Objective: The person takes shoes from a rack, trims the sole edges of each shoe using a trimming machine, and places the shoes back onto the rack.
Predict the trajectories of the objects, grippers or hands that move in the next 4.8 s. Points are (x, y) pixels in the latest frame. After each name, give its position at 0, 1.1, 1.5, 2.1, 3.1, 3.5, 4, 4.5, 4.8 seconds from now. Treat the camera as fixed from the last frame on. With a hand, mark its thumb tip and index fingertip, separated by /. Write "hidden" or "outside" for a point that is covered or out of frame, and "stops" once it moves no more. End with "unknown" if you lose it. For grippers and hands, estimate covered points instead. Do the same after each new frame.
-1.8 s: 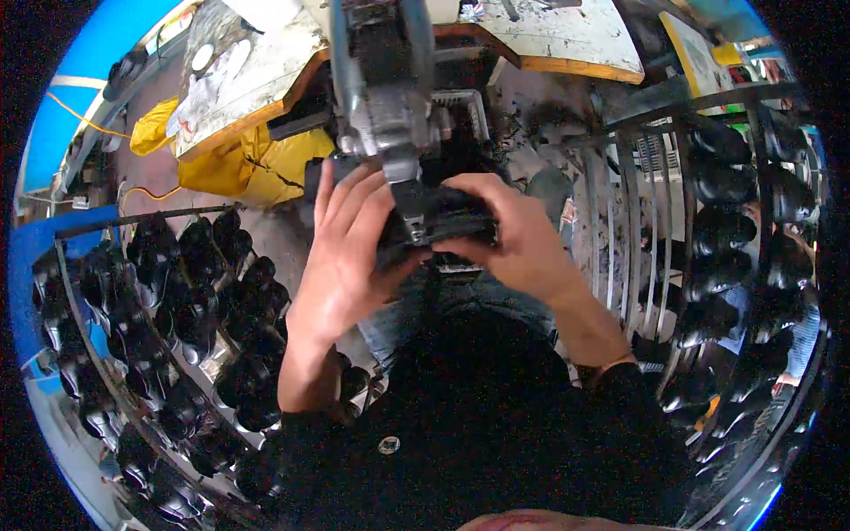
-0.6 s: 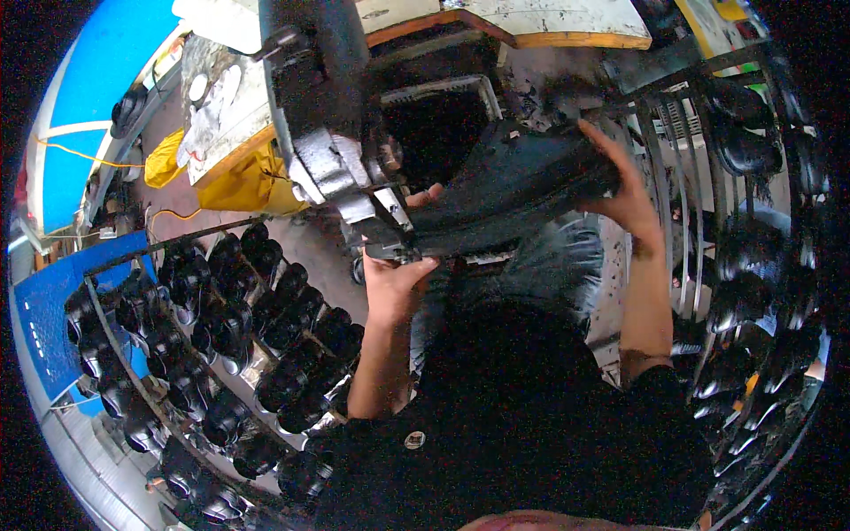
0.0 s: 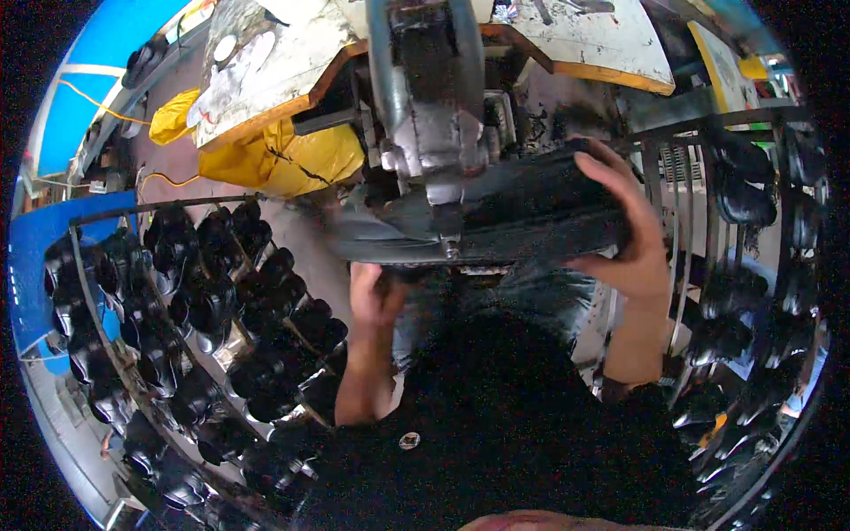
black leather shoe: (478, 212) (465, 227) (484, 227) (555, 235) (699, 339) hidden hidden hidden hidden
black leather shoe: hidden hidden hidden hidden (699, 387) (695, 365) (526, 185) (511, 166) (531, 172)
left hand: (373, 258)/(384, 233) (451, 278)/(418, 207) (456, 275)/(417, 225) (479, 242)/(465, 213) (495, 238)/(502, 211) (526, 250)/(538, 220) (475, 214)/(435, 142) (442, 210)/(385, 159) (476, 222)/(432, 167)
right hand: (566, 261)/(578, 159) (487, 271)/(512, 175) (561, 256)/(568, 196) (618, 309)/(651, 266) (682, 398)/(696, 406) (673, 398)/(700, 404) (626, 216)/(623, 190) (600, 169)/(619, 133) (628, 187)/(639, 157)

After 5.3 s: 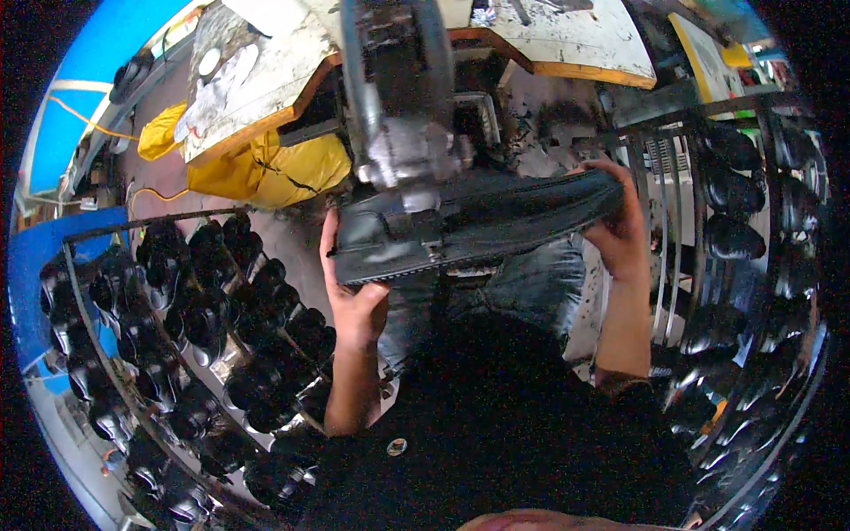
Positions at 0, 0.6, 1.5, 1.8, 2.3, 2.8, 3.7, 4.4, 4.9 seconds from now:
black leather shoe: (475, 223) (417, 227) (452, 225) (467, 224) (500, 216) (535, 193) (409, 243) (443, 233) (452, 226)
left hand: (390, 286)/(333, 213) (345, 272)/(281, 234) (429, 270)/(408, 227) (438, 273)/(417, 219) (451, 270)/(435, 212) (423, 262)/(403, 218) (295, 286)/(300, 253) (429, 284)/(407, 217) (446, 285)/(404, 227)
right hand: (572, 232)/(597, 160) (486, 249)/(497, 181) (464, 259)/(466, 178) (492, 252)/(495, 174) (552, 246)/(555, 171) (608, 220)/(619, 125) (489, 280)/(527, 149) (447, 284)/(456, 163) (500, 266)/(491, 210)

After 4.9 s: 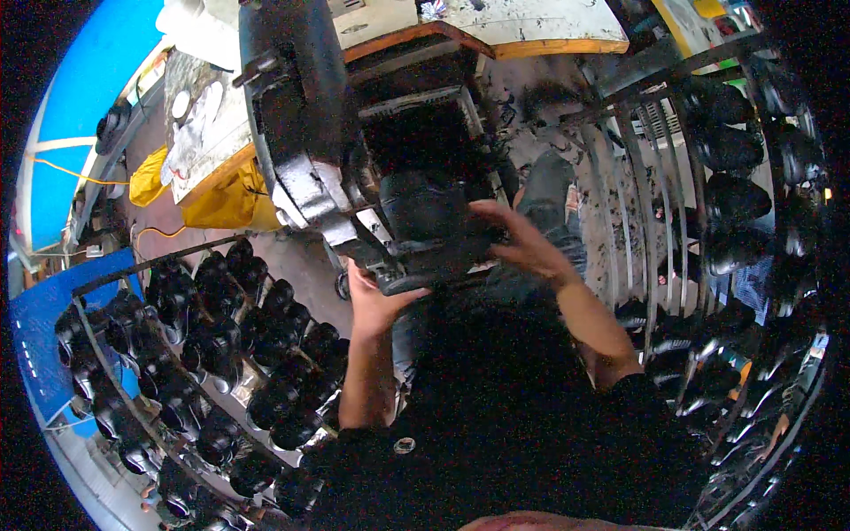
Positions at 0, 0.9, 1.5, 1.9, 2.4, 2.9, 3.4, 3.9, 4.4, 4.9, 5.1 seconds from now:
black leather shoe: (432, 228) (454, 218) (547, 245) (597, 258) (631, 313) (536, 292) (379, 231) (361, 222) (374, 197) (595, 322) (681, 434)
left hand: (431, 289)/(382, 237) (436, 281)/(412, 249) (487, 330)/(456, 262) (521, 328)/(520, 275) (542, 338)/(568, 313) (439, 286)/(447, 256) (382, 266)/(349, 211) (359, 265)/(331, 210) (352, 266)/(322, 226) (534, 301)/(547, 244) (538, 319)/(559, 292)
right hand: (489, 261)/(470, 205) (570, 216)/(537, 172) (728, 219)/(688, 134) (762, 302)/(763, 219) (749, 368)/(765, 296) (549, 345)/(579, 270) (404, 259)/(395, 200) (407, 242)/(358, 191) (375, 239)/(331, 204) (577, 330)/(596, 288) (647, 434)/(681, 432)

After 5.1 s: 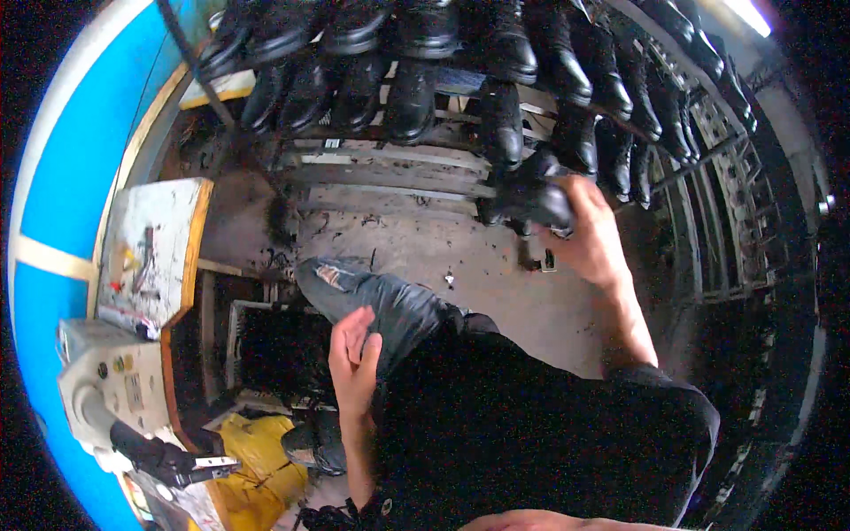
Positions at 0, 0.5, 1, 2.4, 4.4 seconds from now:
black leather shoe: (531, 196) (521, 158) (513, 144) (513, 144) hidden
black leather shoe: (576, 137) (576, 137) (553, 144) (372, 239) (181, 472)
left hand: (377, 338)/(361, 311) (386, 321)/(376, 305) (407, 289)/(398, 275) (332, 342)/(307, 333) (281, 472)/(251, 471)
right hand: (550, 228)/(554, 183) (543, 188)/(534, 171) (573, 186)/(571, 160) (422, 243)/(412, 233) (264, 354)/(227, 314)

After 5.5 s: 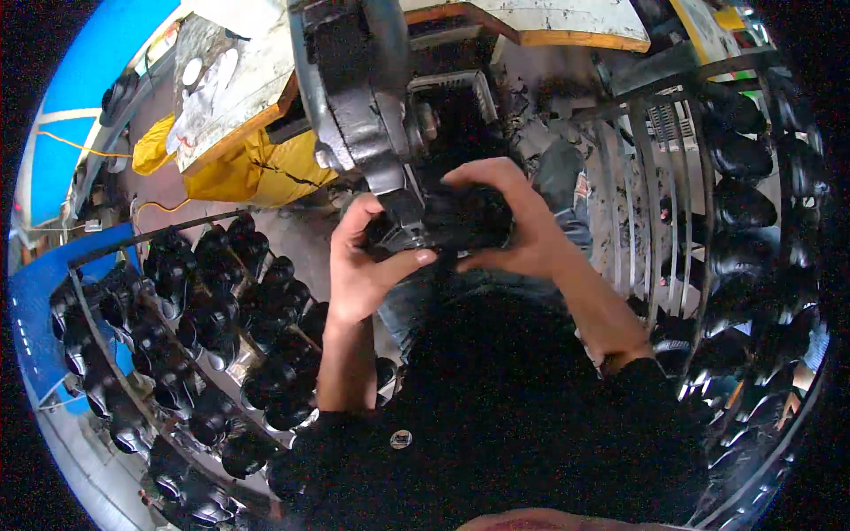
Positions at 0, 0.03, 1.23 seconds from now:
black leather shoe: (445, 219) (449, 214) (507, 181)
left hand: (436, 256)/(410, 203) (438, 256)/(411, 202) (386, 249)/(386, 210)
right hand: (467, 260)/(464, 168) (473, 261)/(474, 165) (595, 212)/(623, 113)

